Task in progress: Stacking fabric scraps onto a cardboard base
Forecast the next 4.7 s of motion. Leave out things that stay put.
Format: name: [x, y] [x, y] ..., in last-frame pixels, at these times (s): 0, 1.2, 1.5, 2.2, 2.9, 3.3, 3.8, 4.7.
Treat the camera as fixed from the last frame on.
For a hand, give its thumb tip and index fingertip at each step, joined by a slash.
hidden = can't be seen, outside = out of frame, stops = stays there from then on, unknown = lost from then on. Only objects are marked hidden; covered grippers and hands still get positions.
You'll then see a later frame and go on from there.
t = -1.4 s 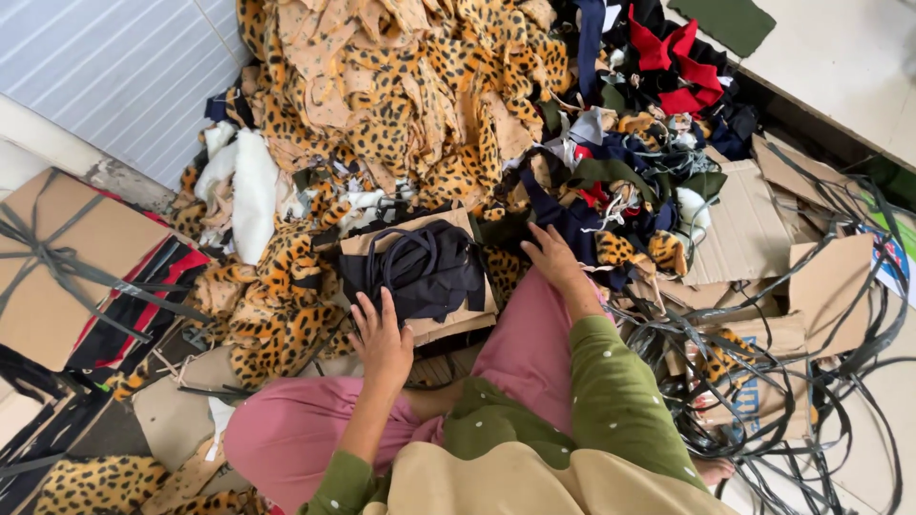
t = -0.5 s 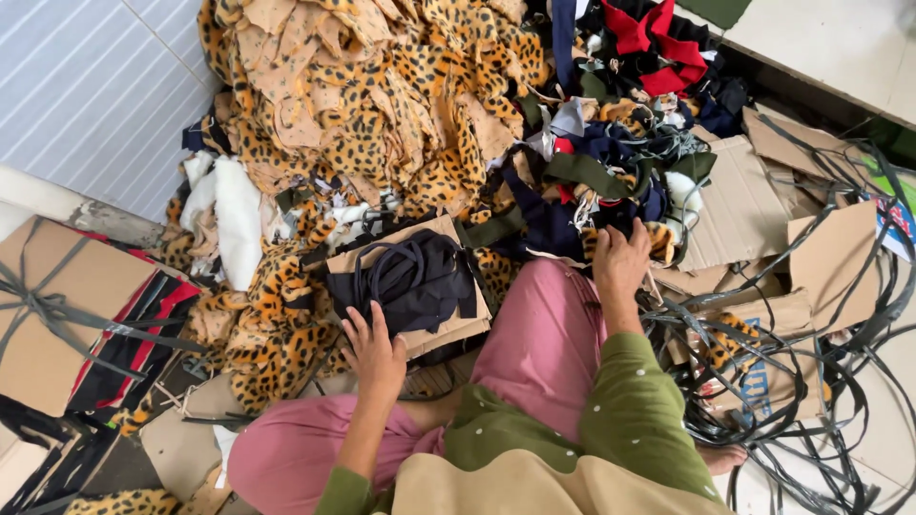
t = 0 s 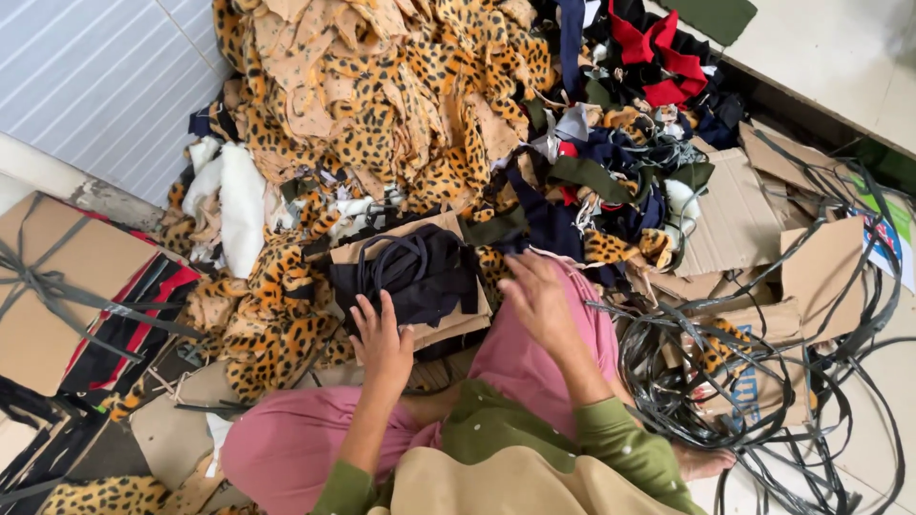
narrow dark navy fabric strip: hidden [579, 267] [428, 315] [397, 260] [387, 252] stops
left hand: [407, 328]/[383, 293] [411, 326]/[392, 296] [411, 339]/[409, 313] [335, 355]/[339, 335] [401, 303]/[381, 277] [403, 307]/[384, 283] [373, 350]/[347, 326] [362, 352]/[337, 328]
right hand: [502, 285]/[508, 261] [588, 242]/[594, 226] [421, 302]/[414, 294] [409, 239]/[405, 226] [381, 279]/[374, 257] [384, 284]/[375, 262] [431, 246]/[428, 217] [546, 198]/[559, 183]

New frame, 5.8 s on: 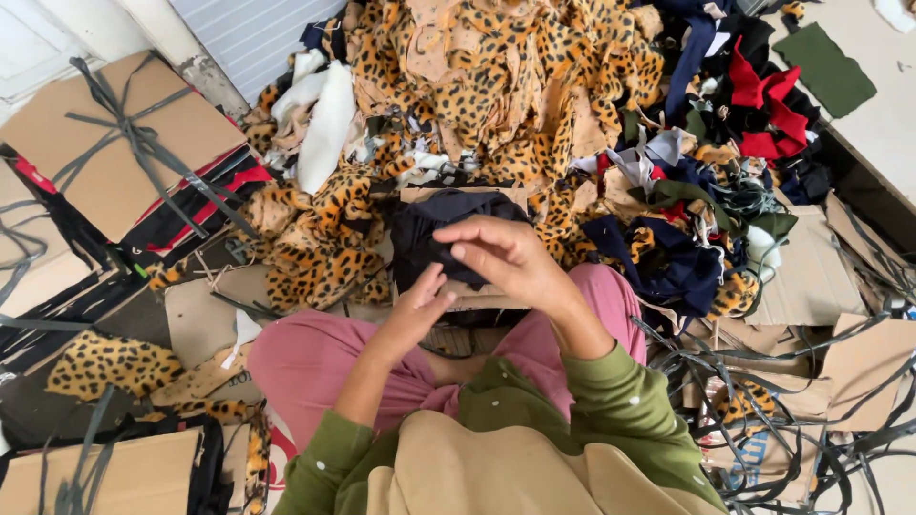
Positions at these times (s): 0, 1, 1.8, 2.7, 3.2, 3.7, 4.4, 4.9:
long black fabric strip: hidden hidden hidden [645, 230] [560, 265] [445, 306] [452, 242] [464, 218]
left hand: [452, 298]/[440, 262] [450, 298]/[433, 263] [477, 296]/[470, 257] [452, 303]/[441, 258] [521, 312]/[512, 258] [455, 318]/[472, 307] [404, 298]/[414, 285] [386, 299]/[384, 283]
right hand: [456, 250]/[437, 237] [451, 254]/[451, 227] [612, 239]/[629, 225] [670, 241]/[677, 235] [555, 285]/[559, 281] [529, 308]/[525, 295] [484, 239]/[472, 221] [507, 214]/[496, 188]

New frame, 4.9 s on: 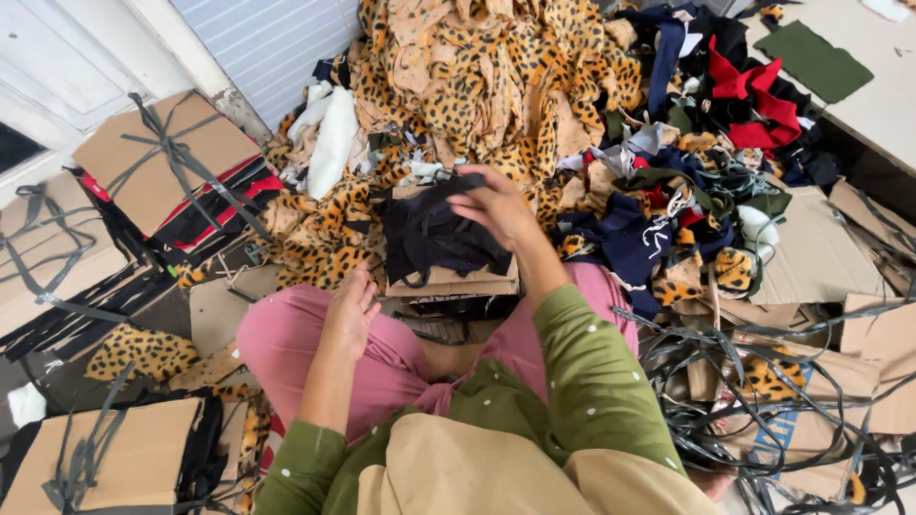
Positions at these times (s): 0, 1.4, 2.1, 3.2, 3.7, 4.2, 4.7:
long black fabric strip: [437, 203] [448, 224] stops
left hand: [359, 272]/[363, 264] [416, 283]/[394, 251] [404, 283]/[384, 252] [394, 281]/[381, 253] [405, 280]/[390, 251] [392, 292]/[371, 266] [387, 296]/[361, 270]
right hand: [470, 192]/[458, 169] [559, 217]/[559, 220] [573, 242]/[573, 235] [572, 166]/[567, 163] [457, 254]/[442, 239] [420, 336]/[448, 346] [419, 342]/[429, 344]

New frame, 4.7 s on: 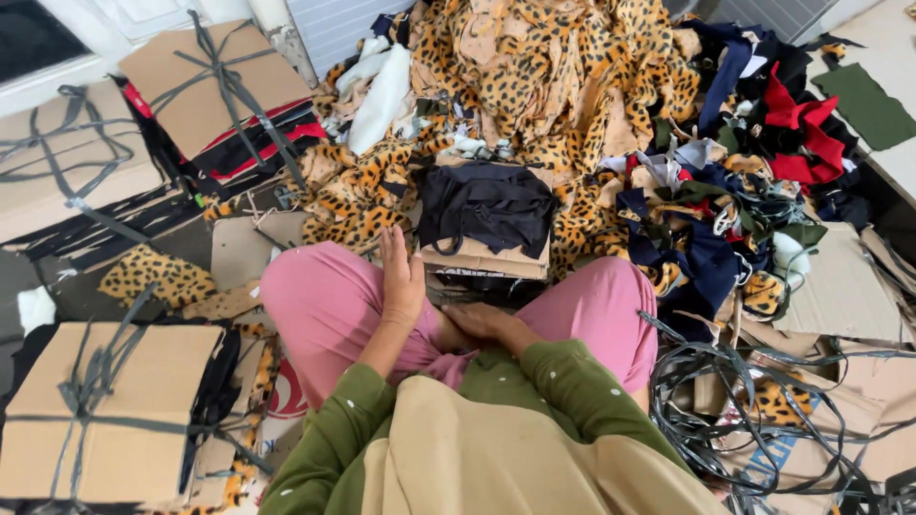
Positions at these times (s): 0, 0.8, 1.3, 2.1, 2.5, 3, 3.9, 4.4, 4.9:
left hand: [416, 255]/[396, 225] [428, 260]/[412, 232] [430, 256]/[419, 229] [422, 249]/[408, 207] [418, 281]/[414, 241] [360, 289]/[360, 259] [353, 306]/[338, 305] [396, 278]/[379, 284] [422, 289]/[405, 297]
right hand: [439, 305]/[445, 311] [463, 271]/[451, 210] [478, 264]/[464, 215] [432, 299]/[433, 304] [404, 314]/[409, 315] [374, 298]/[367, 304] [388, 290]/[369, 277] [390, 314]/[392, 330] [411, 256]/[412, 247]

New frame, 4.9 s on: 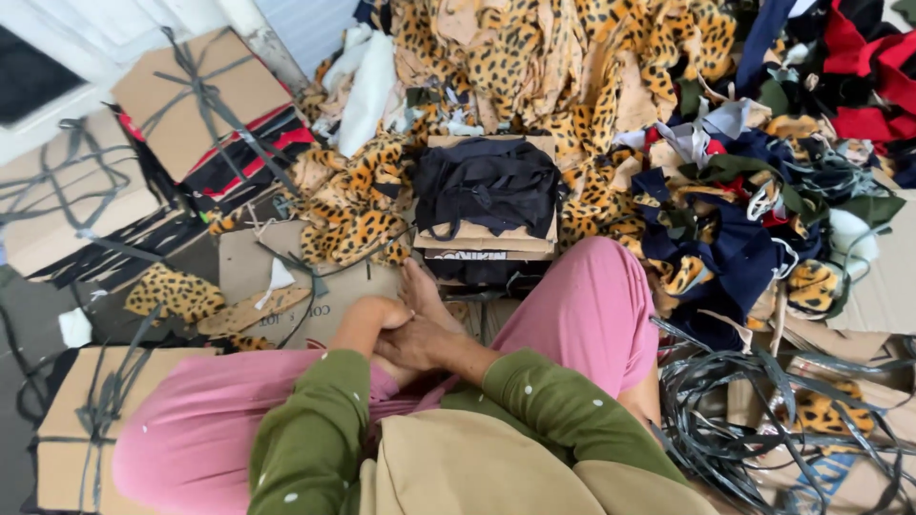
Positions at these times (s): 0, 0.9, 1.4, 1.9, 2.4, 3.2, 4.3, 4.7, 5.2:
light grey fabric scrap: [728, 117] [728, 117] [728, 117] [728, 117] [728, 117] [728, 117] [745, 129] [753, 125] [753, 125]
wide black fabric piece: hidden hidden hidden hidden hidden hidden hidden [809, 93] [664, 165]
left hand: [414, 305]/[402, 310] [449, 153]/[433, 135] [443, 171]/[436, 145] [453, 184]/[444, 152] [456, 175]/[444, 143] [467, 182]/[455, 150] [463, 173]/[454, 145] [462, 171]/[454, 142] [465, 161]/[452, 143]
right hand: [397, 274]/[403, 260] [454, 225]/[450, 210] [477, 165]/[478, 142] [467, 176]/[459, 152] [466, 171]/[457, 147] [532, 163]/[528, 152] [763, 116]/[759, 127] [795, 96]/[791, 110] [642, 191]/[643, 173]

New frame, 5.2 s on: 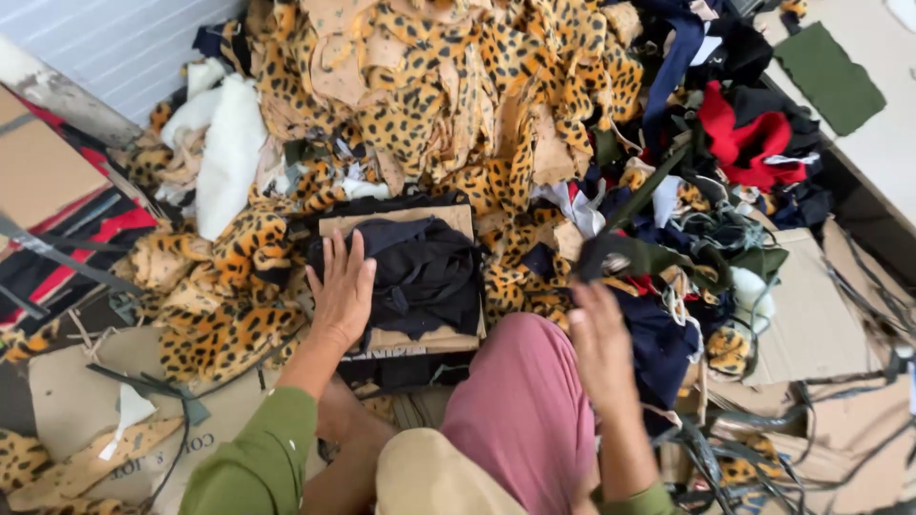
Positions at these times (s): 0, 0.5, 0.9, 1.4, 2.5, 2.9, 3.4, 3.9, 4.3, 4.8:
wide black fabric piece: [594, 260] [546, 293] [533, 249] [423, 277] [415, 286] stops
long olive green strip: [644, 190] [609, 227] stops
crumpled black fabric scrap: hidden hidden hidden hidden hidden [715, 189] [667, 165] [466, 280] [541, 249] [541, 249]
red fabric strip: [744, 143] [744, 143] [744, 143] [744, 143] [744, 143] [744, 143] [736, 137] [686, 174] stops
left hand: [376, 265]/[357, 235] [349, 251]/[330, 231] [272, 246]/[271, 233] [334, 254]/[322, 229] [390, 272]/[374, 239] [369, 256]/[352, 235] [374, 267]/[360, 242] [350, 277]/[324, 256] [338, 279]/[320, 271] [327, 289]/[311, 288]
right hand: [580, 312]/[578, 285] [574, 279]/[579, 269] [538, 285]/[540, 272] [442, 228]/[444, 203] [629, 194]/[640, 165] [696, 194]/[714, 184] [680, 158]/[678, 163] [442, 313]/[447, 300] [475, 275]/[486, 249] [385, 206]/[399, 188]

